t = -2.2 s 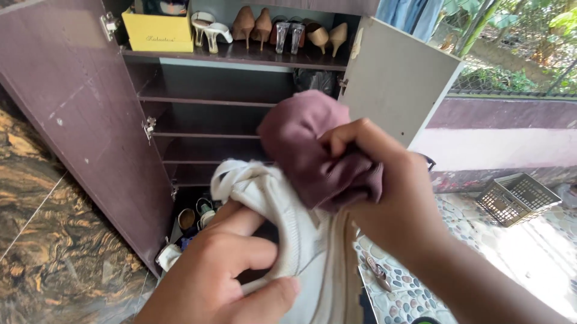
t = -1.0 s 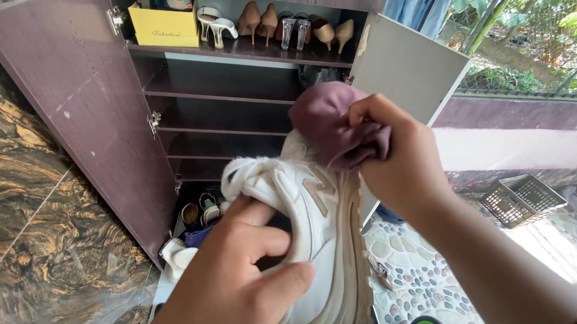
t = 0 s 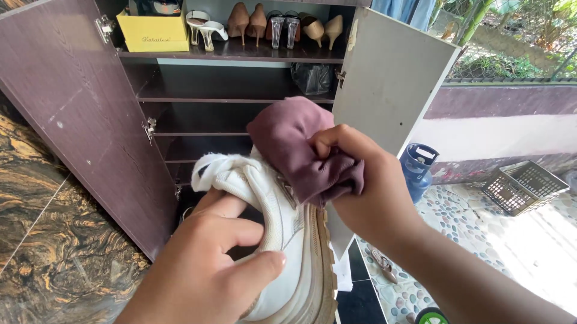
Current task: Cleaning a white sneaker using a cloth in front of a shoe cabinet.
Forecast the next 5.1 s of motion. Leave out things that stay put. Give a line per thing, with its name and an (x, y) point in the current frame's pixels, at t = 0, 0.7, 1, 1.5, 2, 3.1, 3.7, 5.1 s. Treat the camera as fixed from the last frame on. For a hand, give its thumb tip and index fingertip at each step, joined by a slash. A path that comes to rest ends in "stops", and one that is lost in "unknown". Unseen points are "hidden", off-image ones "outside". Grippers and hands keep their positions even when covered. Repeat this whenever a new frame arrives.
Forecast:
white sneaker with beige sole: (284, 238) (286, 240) (293, 234) (297, 233) (293, 233) (271, 234) (304, 230) (289, 238)
purple cloth: (305, 149) (307, 150) (316, 138) (329, 136) (331, 140) (315, 152) (334, 132) (297, 143)
left hand: (276, 262)/(265, 266) (271, 277)/(261, 268) (281, 283)/(270, 270) (289, 287)/(288, 267) (277, 282)/(270, 268) (261, 270)/(257, 262) (296, 288)/(287, 270) (278, 270)/(260, 281)
right hand: (332, 182)/(321, 151) (342, 191)/(325, 154) (342, 179)/(333, 144) (353, 164)/(339, 136) (348, 166)/(340, 143) (334, 175)/(335, 158) (355, 149)/(351, 130) (338, 167)/(316, 140)

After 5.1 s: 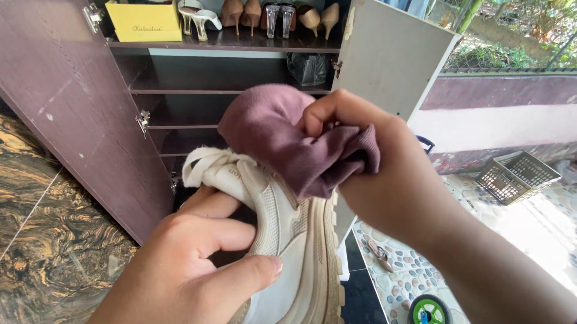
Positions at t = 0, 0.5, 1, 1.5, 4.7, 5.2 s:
white sneaker with beige sole: (284, 238) (293, 239) (274, 230) (210, 197) hidden hidden
purple cloth: (293, 141) (316, 141) (321, 152) (267, 252) (263, 215) (311, 188)
left hand: (273, 271)/(254, 282) (278, 271)/(286, 267) (259, 243)/(261, 248) (206, 228)/(226, 218) unknown
right hand: (335, 166)/(313, 138) (353, 176)/(337, 146) (345, 206)/(338, 170) (300, 301)/(300, 293) (313, 239)/(305, 225) (325, 230)/(332, 215)

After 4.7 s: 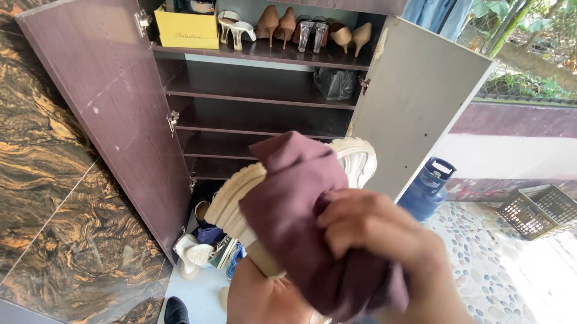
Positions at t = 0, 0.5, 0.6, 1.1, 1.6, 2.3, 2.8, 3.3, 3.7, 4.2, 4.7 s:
white sneaker with beige sole: hidden hidden hidden (248, 202) (264, 188) (262, 190) (260, 190) (261, 195) (265, 195) (262, 191) (260, 191)
purple cloth: (308, 223) (354, 202) (352, 202) (330, 221) (364, 193) (373, 182) (378, 171) (373, 182) (388, 182) (377, 194) (380, 187)
right hand: (355, 252)/(353, 237) (365, 243)/(376, 230) (359, 244)/(375, 226) (344, 260)/(361, 251) (388, 229)/(378, 206) (385, 215)/(386, 198) (379, 200)/(381, 187) (385, 198)/(387, 184) (394, 214)/(401, 190) (377, 216)/(375, 172) (383, 211)/(378, 192)

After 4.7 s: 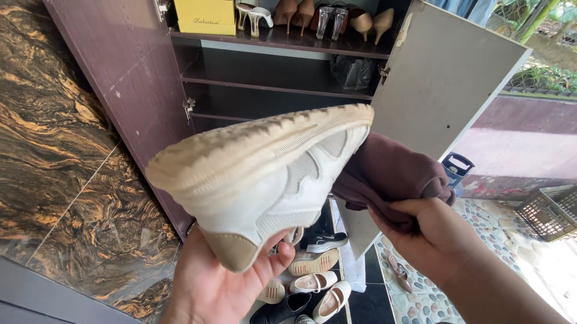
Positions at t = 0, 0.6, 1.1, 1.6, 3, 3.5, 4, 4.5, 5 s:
white sneaker with beige sole: (266, 176) (291, 211) (354, 234) (352, 225) (346, 251) (344, 253) (351, 244) (342, 250) (336, 256)
purple cloth: (392, 178) (438, 163) (409, 159) (418, 152) (360, 191) (375, 189) (404, 175) (385, 185) (370, 194)
left hand: (213, 185)/(258, 162) (300, 256)/(289, 242) (346, 309)/(327, 291) (336, 299)/(323, 278) (327, 310)/(313, 288) (331, 306)/(314, 287) (340, 306)/(314, 287) (344, 297)/(321, 273) (343, 292)/(329, 265)
right hand: (394, 202)/(390, 183) (441, 185)/(448, 156) (435, 200)/(420, 169) (439, 180)/(427, 159) (388, 210)/(371, 193) (407, 224)/(388, 200) (417, 204)/(410, 188) (402, 221)/(404, 198) (385, 213)/(392, 207)

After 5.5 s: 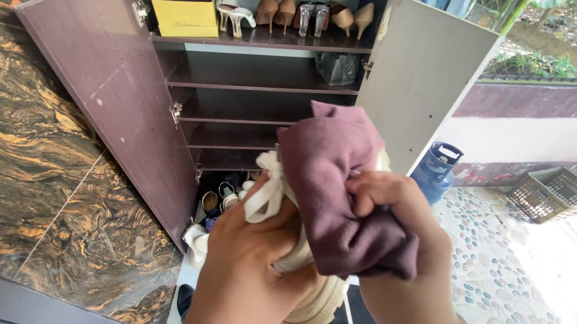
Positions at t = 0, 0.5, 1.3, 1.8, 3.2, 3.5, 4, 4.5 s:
white sneaker with beige sole: (305, 248) (308, 235) (335, 232) (317, 244) (303, 221) (302, 221) (306, 216) (301, 211)
purple cloth: (341, 189) (330, 163) (362, 149) (341, 161) (337, 150) (329, 152) (337, 145) (322, 142)
left hand: (326, 266)/(311, 237) (323, 259)/(303, 236) (346, 258)/(316, 243) (337, 260)/(308, 245) (312, 245)/(287, 228) (312, 251)/(293, 228) (313, 250)/(299, 223) (315, 236)/(303, 213)
right hand: (357, 211)/(359, 197) (341, 189)/(354, 173) (380, 169)/(382, 152) (361, 203)/(368, 171) (349, 183)/(358, 161) (342, 180)/(348, 160) (355, 183)/(357, 156) (353, 169)/(347, 151)

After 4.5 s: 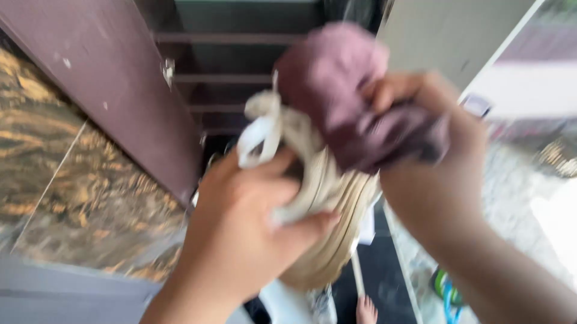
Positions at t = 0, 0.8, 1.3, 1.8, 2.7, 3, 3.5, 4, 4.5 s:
white sneaker with beige sole: (320, 189) (400, 182) (384, 153) (400, 202) (420, 268) (388, 235) (379, 209) (378, 207) (374, 213)
purple cloth: (350, 101) (410, 97) (457, 115) (465, 270) (423, 217) (376, 187) (357, 158) (346, 163) (337, 169)
left hand: (338, 219)/(323, 191) (414, 176)/(404, 160) (486, 223)/(467, 202) unknown
right hand: (389, 135)/(383, 112) (413, 124)/(437, 105) (474, 153)/(494, 123) (470, 276)/(492, 263) (433, 220)/(442, 216) (389, 191)/(391, 185) (369, 162)/(370, 158) (359, 161)/(359, 159) (349, 165)/(350, 163)

